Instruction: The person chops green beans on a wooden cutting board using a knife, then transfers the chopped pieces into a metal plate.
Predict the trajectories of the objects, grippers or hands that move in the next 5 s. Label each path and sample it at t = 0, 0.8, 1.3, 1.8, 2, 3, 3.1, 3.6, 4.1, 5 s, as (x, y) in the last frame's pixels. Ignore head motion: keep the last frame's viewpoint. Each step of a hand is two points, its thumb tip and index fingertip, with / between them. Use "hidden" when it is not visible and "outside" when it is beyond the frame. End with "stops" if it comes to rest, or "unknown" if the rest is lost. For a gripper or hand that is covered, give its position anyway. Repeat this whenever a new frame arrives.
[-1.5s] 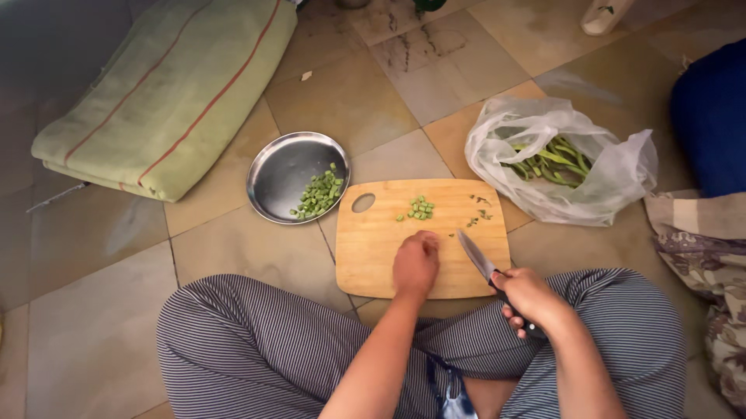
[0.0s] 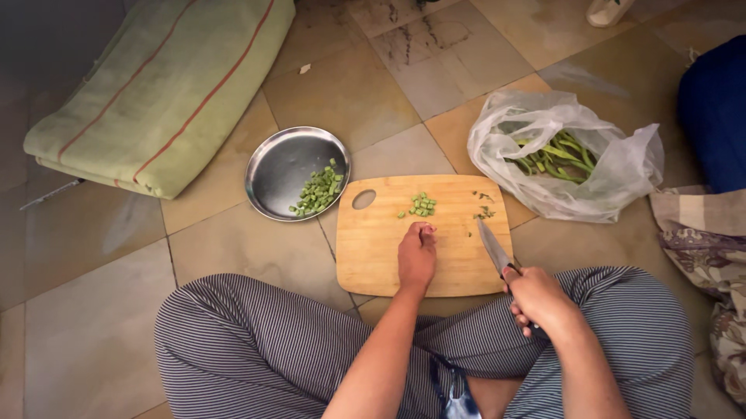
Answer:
black-handled kitchen knife: (508, 270) (507, 265) (506, 264) (505, 268) (502, 267) (488, 249) stops
larger handful of chopped green beans: (420, 206) (420, 206) (420, 206) (420, 206) (420, 206) (412, 214) (412, 214) (397, 211) (298, 200) hidden
left hand: (427, 228)/(430, 230) (442, 253)/(458, 223) (451, 249)/(456, 220) (412, 234)/(400, 204) (421, 232)/(397, 199) (416, 222)/(411, 210) (413, 222)/(410, 210) (405, 215)/(397, 202) (302, 189)/(300, 190) (305, 183)/(308, 177)
right hand: (506, 270)/(508, 294) (509, 263)/(504, 282) (508, 263)/(502, 283) (507, 267)/(504, 287) (504, 266)/(500, 286) (485, 253)/(484, 268) stops

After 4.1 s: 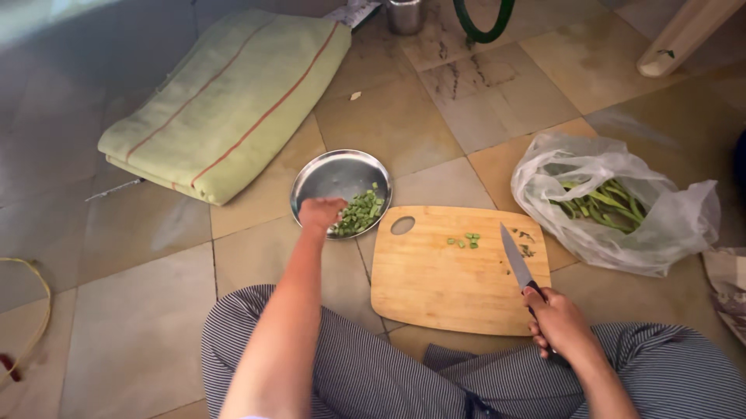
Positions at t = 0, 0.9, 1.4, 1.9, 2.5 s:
left hand: (343, 205)/(340, 206) (349, 200)/(351, 194) (469, 259)/(464, 229) (478, 249)/(473, 226) (475, 245)/(473, 235)

